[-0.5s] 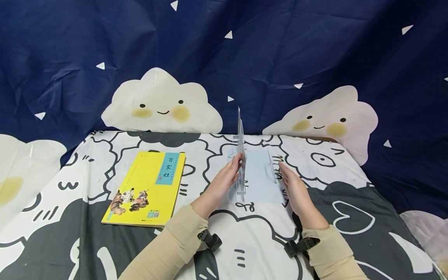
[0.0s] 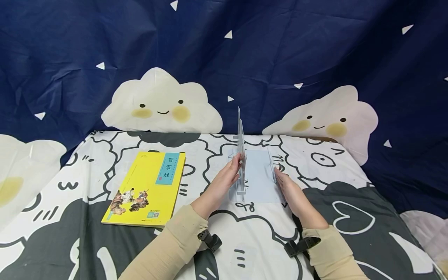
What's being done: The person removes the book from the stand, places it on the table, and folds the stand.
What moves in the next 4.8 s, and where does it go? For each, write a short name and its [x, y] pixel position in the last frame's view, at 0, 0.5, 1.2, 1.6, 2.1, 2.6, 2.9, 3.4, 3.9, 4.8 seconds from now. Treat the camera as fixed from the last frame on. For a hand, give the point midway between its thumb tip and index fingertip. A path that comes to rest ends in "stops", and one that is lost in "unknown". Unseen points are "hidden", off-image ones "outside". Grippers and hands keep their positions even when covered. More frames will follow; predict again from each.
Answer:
light blue folding book stand: [245, 166] [245, 165] [244, 164] [257, 156] [264, 160] [266, 163] [268, 166] [264, 169] [261, 171] [261, 172]
left hand: [243, 155] [243, 155] [249, 158] [260, 169] [261, 175] [260, 179] stops

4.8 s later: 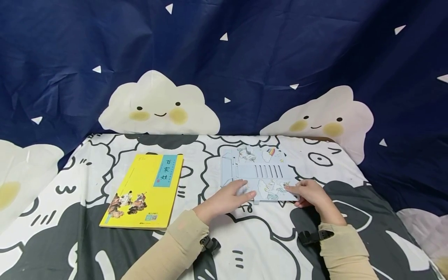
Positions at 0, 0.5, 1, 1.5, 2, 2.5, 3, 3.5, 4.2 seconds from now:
left hand: [255, 186] [246, 176] [244, 184] [242, 185] [243, 189] stops
right hand: [294, 190] [295, 184] [296, 184] [296, 184] [296, 184] [296, 183] [272, 186] [266, 188] [266, 185]

